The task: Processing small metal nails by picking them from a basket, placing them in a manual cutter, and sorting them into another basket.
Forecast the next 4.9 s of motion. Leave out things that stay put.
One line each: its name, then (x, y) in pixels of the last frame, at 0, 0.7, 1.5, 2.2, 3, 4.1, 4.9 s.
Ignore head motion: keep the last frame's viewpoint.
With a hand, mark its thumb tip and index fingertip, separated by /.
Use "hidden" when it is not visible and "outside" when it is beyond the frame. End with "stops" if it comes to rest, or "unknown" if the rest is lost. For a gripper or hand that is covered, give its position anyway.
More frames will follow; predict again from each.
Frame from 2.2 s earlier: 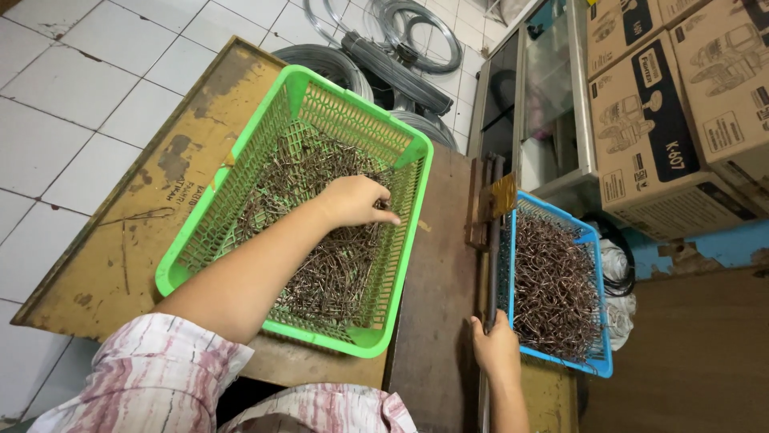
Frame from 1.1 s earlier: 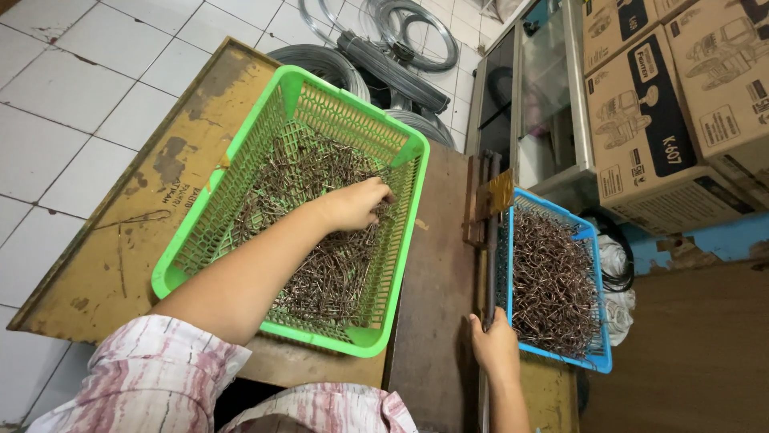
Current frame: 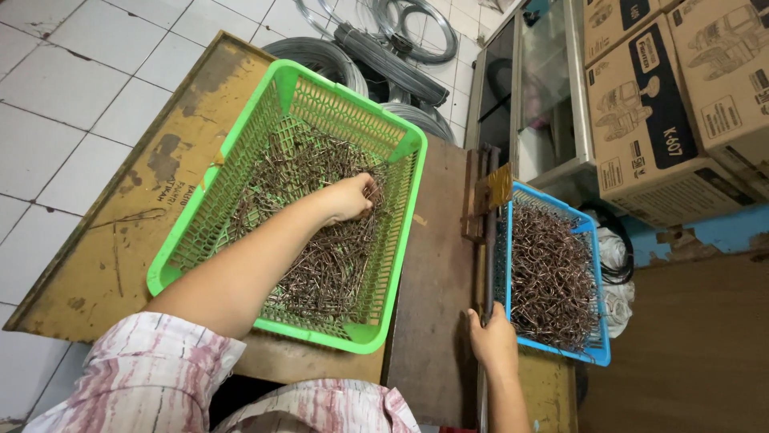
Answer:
long steel cutter lever: (489, 293) (487, 294) (485, 293) (484, 292) (511, 281) (499, 284) (493, 291)
small copper wire hook: hidden (369, 191) (429, 210) (454, 205) (453, 202) (480, 207) (499, 205)
left hand: (369, 207)/(376, 193) (364, 198)/(370, 195) (407, 219)/(412, 207) (437, 204)/(441, 199) (438, 202)/(445, 197) (463, 205)/(470, 200) (538, 317)/(550, 286)
right hand: (472, 311)/(483, 314) (470, 312)/(482, 317) (469, 319)/(493, 284) (465, 321)/(492, 286) (492, 318)/(510, 280) (483, 315)/(503, 280) (475, 313)/(487, 328)

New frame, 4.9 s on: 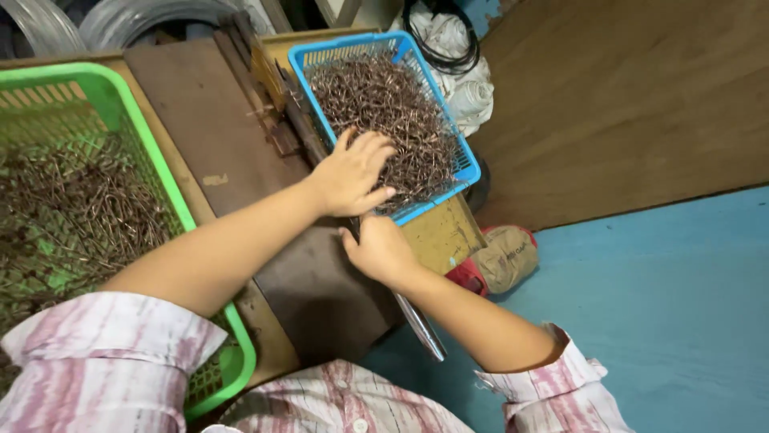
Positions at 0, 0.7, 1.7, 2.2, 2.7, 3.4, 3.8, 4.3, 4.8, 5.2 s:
small copper wire hook: (274, 105) (274, 105) (274, 105) (274, 105) hidden hidden (278, 129) (273, 159) (292, 149) (295, 153)
left hand: (395, 193)/(392, 151) (395, 194)/(397, 159) (391, 196)/(396, 159) (393, 197)/(394, 159) (277, 130)/(251, 96) (250, 107)/(255, 110) (271, 134)/(275, 129) (262, 179)/(262, 169) (284, 178)/(280, 161) (277, 159)/(272, 149)
right hand: (341, 229)/(364, 228) (346, 234)/(365, 239) (344, 229)/(364, 235) (341, 227)/(359, 231) (338, 240)/(339, 192) (339, 242)/(339, 189) (344, 238)/(342, 180) (342, 242)/(342, 190) stops

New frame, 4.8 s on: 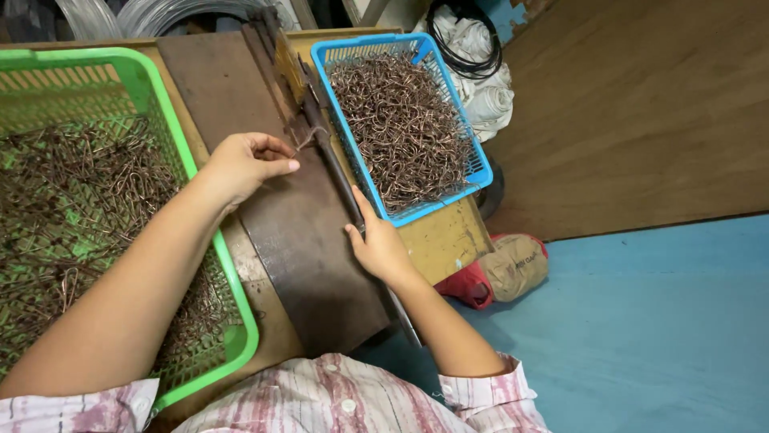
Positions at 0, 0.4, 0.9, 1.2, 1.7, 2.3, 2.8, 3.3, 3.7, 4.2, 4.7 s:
left hand: (298, 170)/(295, 153) (293, 150)/(288, 140) (331, 131)/(315, 124) (296, 98)/(220, 28) (237, 143)/(219, 121) (150, 205)/(59, 175) (156, 256)/(101, 207) (86, 252)/(135, 208) (98, 255)/(123, 247) (132, 215)/(131, 208) (147, 203)/(107, 193)
right hand: (350, 232)/(353, 187) (351, 229)/(354, 187) (350, 228)/(356, 187) (350, 228)/(356, 186) (348, 228)/(355, 186) (352, 221)/(360, 177) (349, 221)/(361, 174) (346, 223)/(360, 178) (348, 218)/(362, 177) stops

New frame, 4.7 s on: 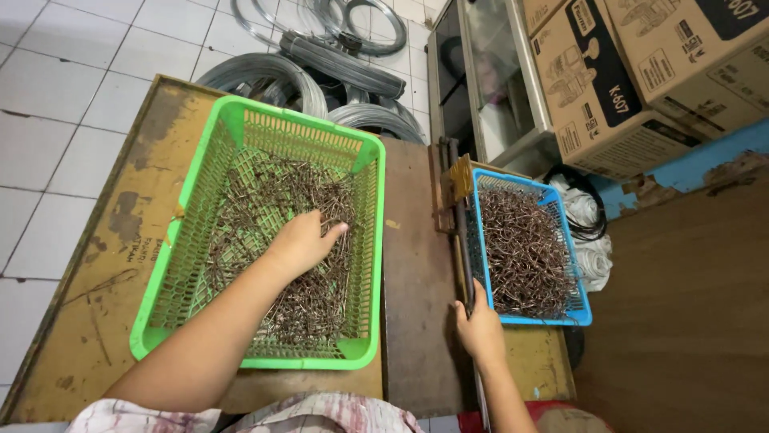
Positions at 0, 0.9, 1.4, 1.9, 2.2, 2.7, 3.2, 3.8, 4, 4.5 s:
long steel cutter lever: (467, 281) (468, 282) (466, 281) (467, 279) (468, 278) (479, 273) stops
small copper wire hook: hidden (346, 231) (359, 242) (423, 213) (425, 210) (423, 201) (427, 198) (428, 202) (430, 201) (442, 199)
left hand: (350, 227)/(321, 213) (347, 235)/(351, 230) (354, 259)/(369, 237) (413, 227)/(414, 215) (414, 209)/(417, 207) (413, 203)/(412, 201) (424, 199)/(423, 193) (422, 200)/(425, 193) (423, 205)/(429, 197) (433, 199)/(435, 198)

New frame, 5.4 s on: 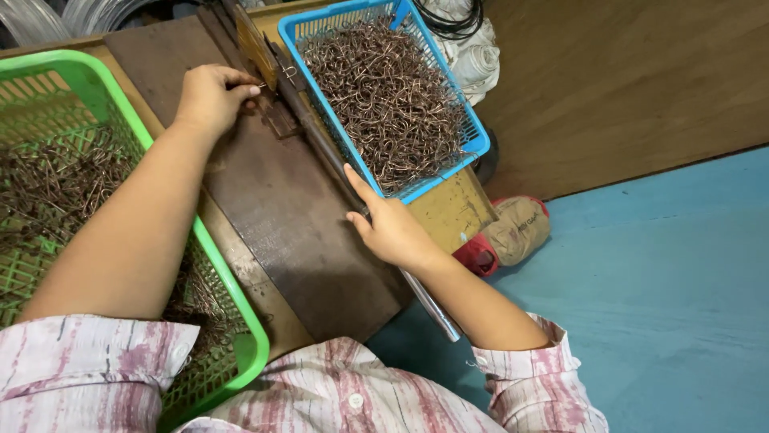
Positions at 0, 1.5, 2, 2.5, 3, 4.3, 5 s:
small copper wire hook: (274, 79) (272, 87) (272, 87) (272, 87) (272, 87) (264, 89) (287, 122)
left hand: (258, 89)/(259, 86) (413, 167)/(404, 132) (411, 173)/(402, 138) (410, 173)/(401, 135) (407, 172)/(399, 133) (254, 94)/(251, 89) (273, 141)/(273, 133)
right hand: (349, 215)/(345, 166) (344, 218)/(370, 224) (348, 218)/(369, 227) (349, 212)/(368, 221) (349, 214)/(368, 221) (354, 228)/(350, 169) (361, 212)/(361, 159)

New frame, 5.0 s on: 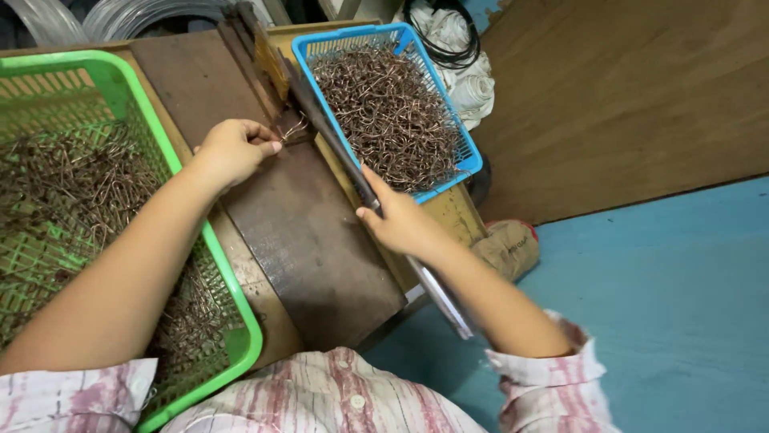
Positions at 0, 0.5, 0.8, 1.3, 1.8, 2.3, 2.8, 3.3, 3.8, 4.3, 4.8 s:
long steel cutter lever: (356, 176) (345, 189) (346, 191) (346, 194) (348, 198) (350, 182) (341, 176) stops
small copper wire hook: (293, 129) (291, 120) (264, 197) hidden hidden hidden hidden hidden hidden hidden hidden
small copper wire hook: hidden hidden hidden hidden hidden hidden hidden hidden hidden (163, 247) (155, 226)
left hand: (278, 146)/(278, 139) (277, 143)/(267, 125) (254, 186)/(242, 178) (306, 106)/(252, 10) (264, 186)/(273, 174) (147, 223)/(104, 194) (200, 252)/(123, 213) (186, 281)/(154, 240) (176, 273)/(162, 251) (134, 257)/(134, 235) (153, 237)/(156, 227)
right hand: (358, 216)/(360, 167) (346, 222)/(348, 187) (348, 219)/(352, 187) (346, 221)/(351, 190) (346, 222)/(351, 191) (347, 211)/(353, 185) (346, 215)/(348, 169) stops

